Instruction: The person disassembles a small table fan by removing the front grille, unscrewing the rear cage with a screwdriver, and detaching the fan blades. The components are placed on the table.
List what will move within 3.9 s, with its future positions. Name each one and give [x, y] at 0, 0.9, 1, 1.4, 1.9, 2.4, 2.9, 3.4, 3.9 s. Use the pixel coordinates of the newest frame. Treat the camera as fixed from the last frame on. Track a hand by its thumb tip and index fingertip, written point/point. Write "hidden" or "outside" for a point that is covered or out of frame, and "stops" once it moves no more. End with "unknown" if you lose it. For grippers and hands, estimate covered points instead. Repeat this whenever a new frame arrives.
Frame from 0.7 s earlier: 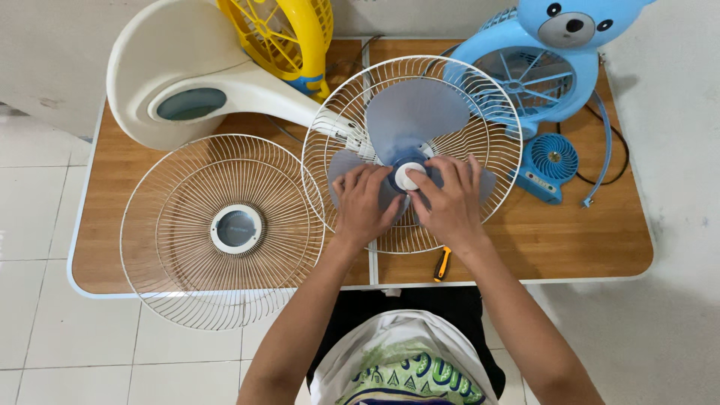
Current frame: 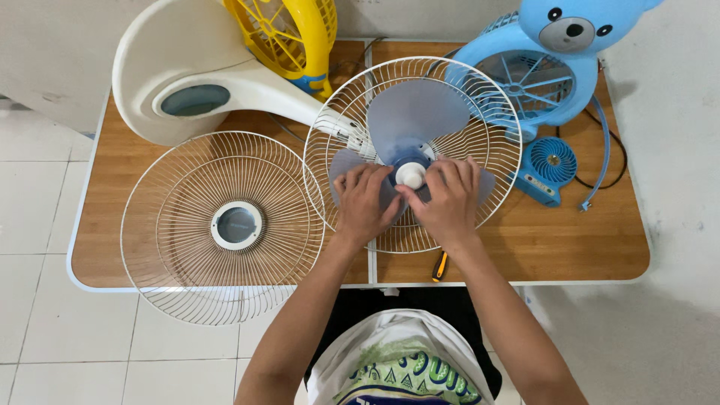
right hand: [398, 190]/[425, 171] [409, 196]/[415, 169] [416, 197]/[409, 176] [403, 198]/[425, 180] [406, 195]/[418, 172] [400, 193]/[416, 172] [402, 195]/[419, 175] [426, 192]/[417, 172] [432, 198]/[428, 189]

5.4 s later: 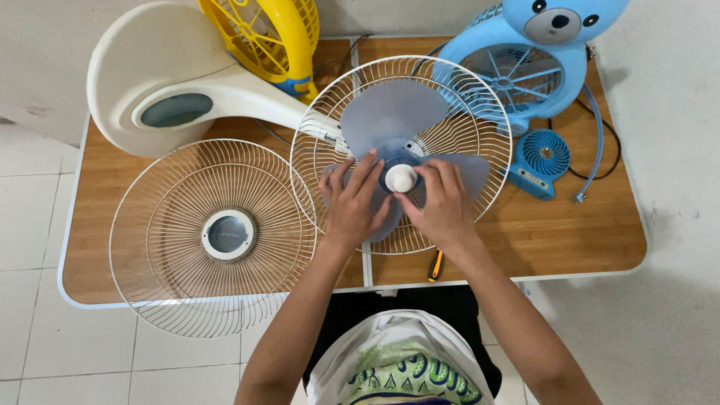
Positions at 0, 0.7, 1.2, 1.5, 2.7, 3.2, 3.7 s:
right hand: [398, 197]/[417, 171] [399, 199]/[397, 167] [411, 200]/[421, 179] [396, 200]/[394, 172] [391, 191]/[415, 170] [395, 200]/[405, 169] [393, 192]/[413, 177]

